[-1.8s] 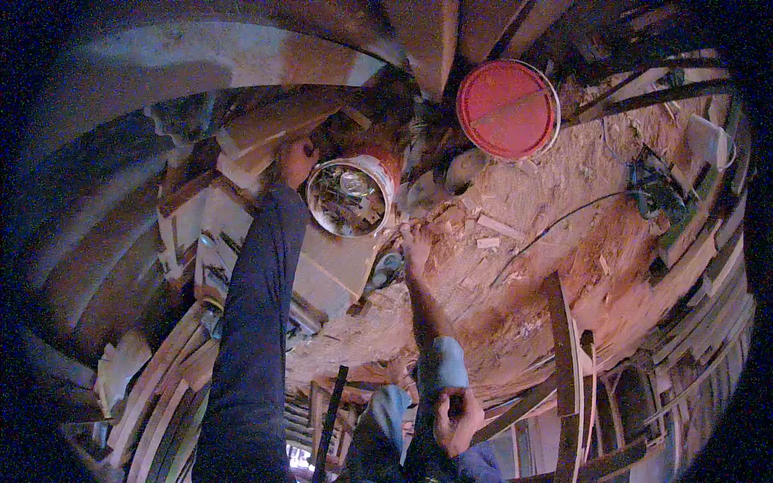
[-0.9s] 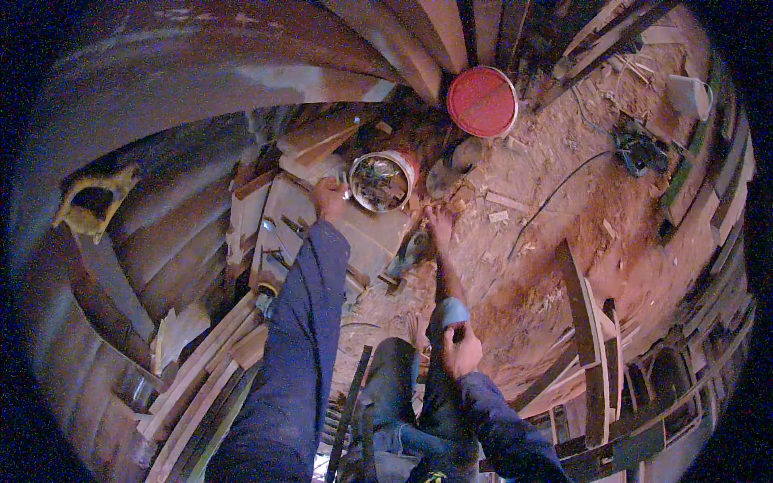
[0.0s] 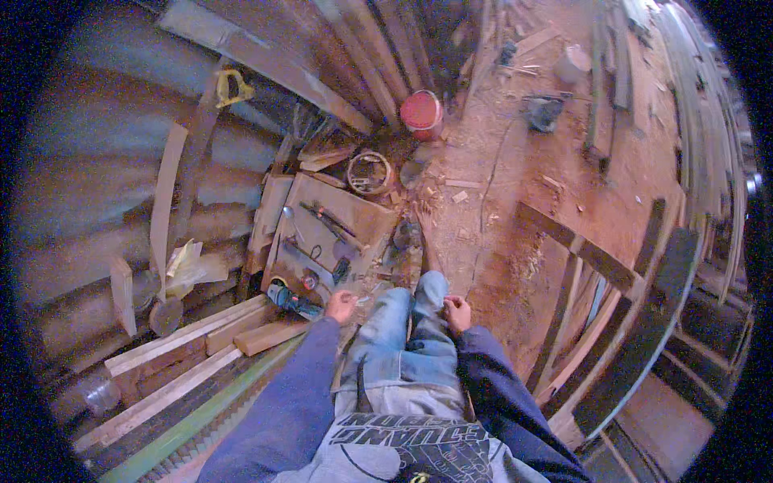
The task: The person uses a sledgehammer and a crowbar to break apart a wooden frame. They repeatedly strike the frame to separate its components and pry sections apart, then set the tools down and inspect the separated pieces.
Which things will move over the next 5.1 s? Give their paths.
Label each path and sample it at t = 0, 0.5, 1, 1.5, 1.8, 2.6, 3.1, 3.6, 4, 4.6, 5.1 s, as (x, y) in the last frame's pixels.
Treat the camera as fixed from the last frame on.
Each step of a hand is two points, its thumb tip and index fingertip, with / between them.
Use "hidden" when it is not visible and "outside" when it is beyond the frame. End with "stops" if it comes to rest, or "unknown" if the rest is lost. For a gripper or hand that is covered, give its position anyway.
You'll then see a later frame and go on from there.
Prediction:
metal hammer with a long dark handle: hidden (496, 432) (496, 430) (489, 432) (521, 442) (588, 378) (632, 264) (584, 369) (593, 354) (601, 345) (579, 393)
weathered wooden beam with blue-painted edges and a square mortise: (646, 332) (646, 332) (646, 332) (646, 332) (646, 332) (649, 308) (649, 306) (642, 307) stops
left hand: (356, 298)/(351, 295) (346, 287)/(343, 283) (468, 253)/(470, 243) (495, 216)/(490, 212) (617, 206)/(616, 191) (683, 237)/(681, 225) (685, 222)/(677, 224) (678, 250)/(679, 229) (677, 249)/(678, 229) (678, 250)/(677, 227) (682, 237)/(675, 228)
right hand: (445, 301)/(444, 301) (456, 386)/(454, 385) (513, 438)/(522, 445) (520, 437)/(515, 444) (555, 453)/(549, 449) (639, 372)/(629, 371) (678, 282)/(668, 282) (642, 347)/(626, 351) (650, 331)/(640, 337) (656, 324)/(646, 328) (635, 378)/(621, 373)

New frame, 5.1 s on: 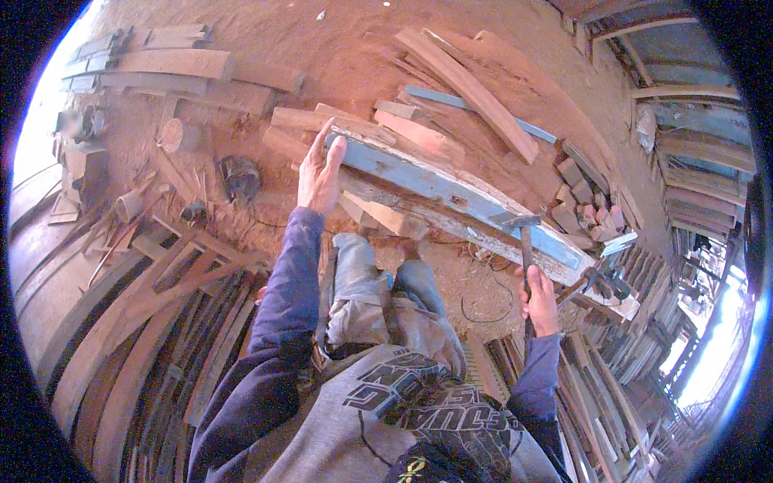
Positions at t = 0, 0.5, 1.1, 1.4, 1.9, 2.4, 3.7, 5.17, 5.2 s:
metal hammer with a long dark handle: (528, 268) (371, 165) (535, 254) (448, 205) (551, 282) (535, 319) (580, 268) (490, 218) (479, 216)
weathered wooden beam with blue-painted edges and a square mortise: (457, 197) (458, 201) (448, 205) (442, 208) (457, 207) (443, 198) (469, 205) (486, 226) (485, 224)
left hand: (342, 141)/(332, 120) (292, 138)/(315, 130) (324, 147)/(324, 134) (307, 146)/(311, 138) (362, 153)/(325, 122) (481, 228)/(498, 192) (386, 182)/(369, 160) (406, 184)/(389, 179) (401, 182)/(390, 179)
right hand: (531, 263)/(516, 271) (383, 175)/(396, 186) (533, 263)/(527, 270) (461, 223)/(460, 232) (554, 287)/(541, 293) (534, 319)/(525, 321) (576, 257)/(574, 260) (493, 224)/(493, 226) (483, 222)/(484, 224)

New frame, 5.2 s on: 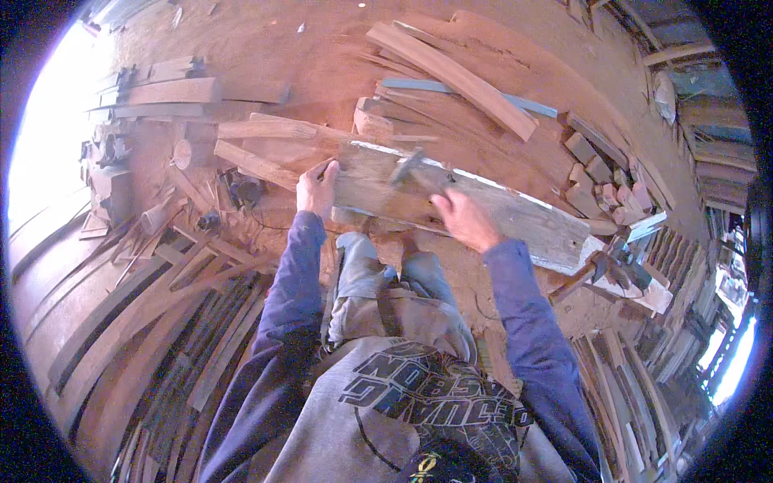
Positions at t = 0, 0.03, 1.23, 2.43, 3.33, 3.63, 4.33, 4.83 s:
metal hammer with a long dark handle: (435, 191) (419, 189) (584, 235) (560, 257) (436, 216) (544, 285) (536, 261) (564, 215)
left hand: (338, 166)/(331, 164) (333, 164)/(332, 164) (342, 149)/(320, 141) (331, 144)/(308, 135) (351, 168)/(333, 135) (398, 187)/(417, 142) (390, 210)/(403, 141) (397, 214)/(409, 146)
right hand: (435, 196)/(445, 200) (420, 194)/(432, 198) (587, 217)/(579, 229) (565, 262)/(562, 265) (441, 226)/(447, 232) (539, 284)/(529, 285) (530, 268)/(530, 261) (555, 231)/(569, 220)

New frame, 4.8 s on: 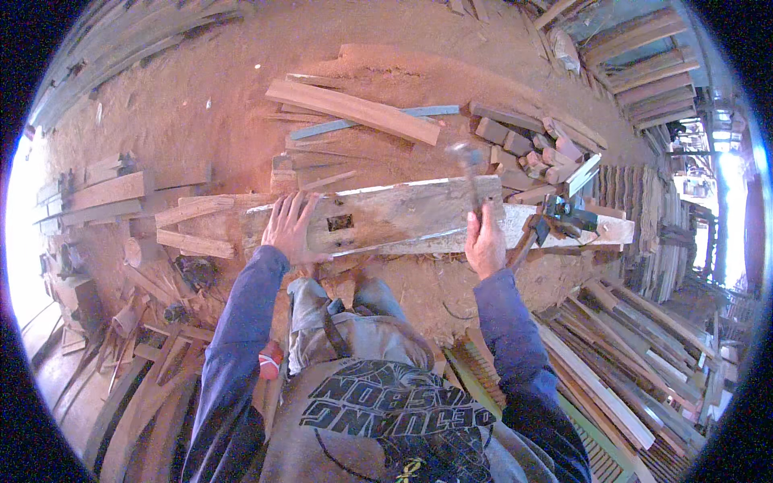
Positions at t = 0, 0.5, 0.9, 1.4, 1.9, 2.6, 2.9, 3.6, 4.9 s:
metal hammer with a long dark handle: (475, 200) (468, 203) (447, 203) (435, 189) (396, 165) (395, 215) (393, 163) (409, 196) (336, 198)
left hand: (325, 257)/(314, 193) (328, 255)/(315, 193) (330, 256)/(316, 192) (276, 212)/(252, 191) (251, 210)/(235, 200) (254, 212)/(242, 201) unknown
right hand: (471, 218)/(482, 203) (467, 213)/(476, 201) (452, 217)/(461, 207) (439, 209)/(448, 192) (402, 197)/(415, 179) (395, 220)/(413, 208) (371, 207)/(388, 182) (401, 216)/(416, 208) (335, 221)/(350, 201)

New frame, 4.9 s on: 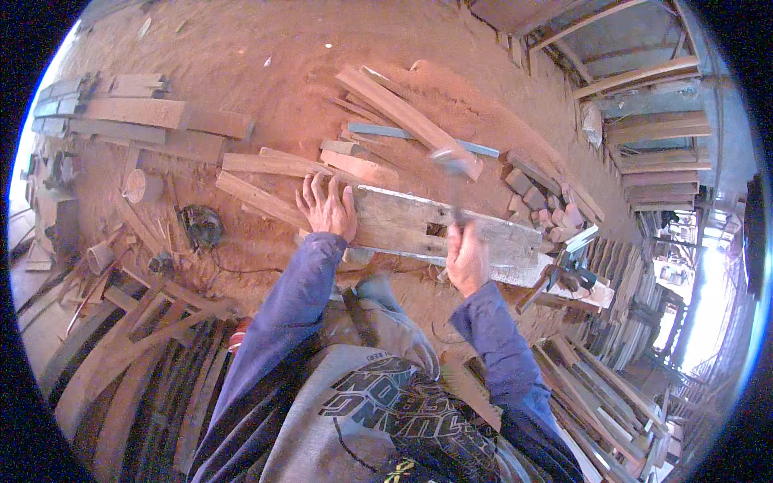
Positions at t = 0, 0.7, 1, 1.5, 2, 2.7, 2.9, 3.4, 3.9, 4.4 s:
metal hammer with a long dark handle: (459, 210) (464, 200) (448, 221) (457, 212) (466, 216) (448, 229) (394, 227) (442, 228) (388, 234) (420, 230)
left hand: (347, 190)/(337, 176) (351, 191)/(342, 185) (352, 191)/(344, 186) (353, 190)/(344, 188) (352, 191)/(343, 185) (339, 214)/(333, 211) (337, 213)/(333, 212) (336, 216)/(331, 214) stops
right hand: (457, 230)/(466, 216) (466, 227)/(478, 214) (448, 238)/(460, 225) (459, 229)/(471, 220) (465, 232)/(473, 223) (420, 238)/(415, 233) (393, 236)/(395, 237) (410, 239)/(407, 238) (395, 243)/(397, 243) (412, 248)/(407, 251)

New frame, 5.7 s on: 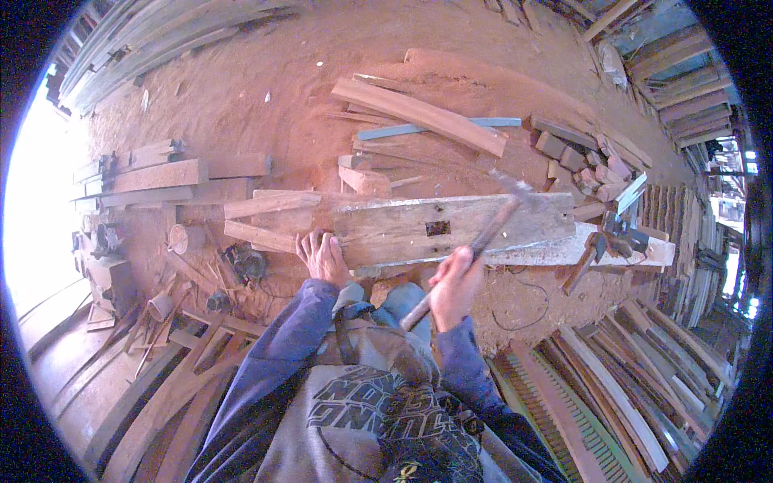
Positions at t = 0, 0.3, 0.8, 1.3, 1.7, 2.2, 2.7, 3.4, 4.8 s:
metal hammer with a long dark handle: (481, 244) (464, 233) (460, 246) (474, 248) (483, 244) (492, 238) (427, 251) (494, 241) (422, 260)
right hand: (449, 252)/(442, 255) (448, 248)/(438, 257) (451, 251)/(444, 258) (462, 247)/(460, 251) (475, 248)/(472, 257) (464, 246)/(455, 255) (439, 250)/(437, 258) (475, 244)/(464, 257) (424, 259)/(428, 263)

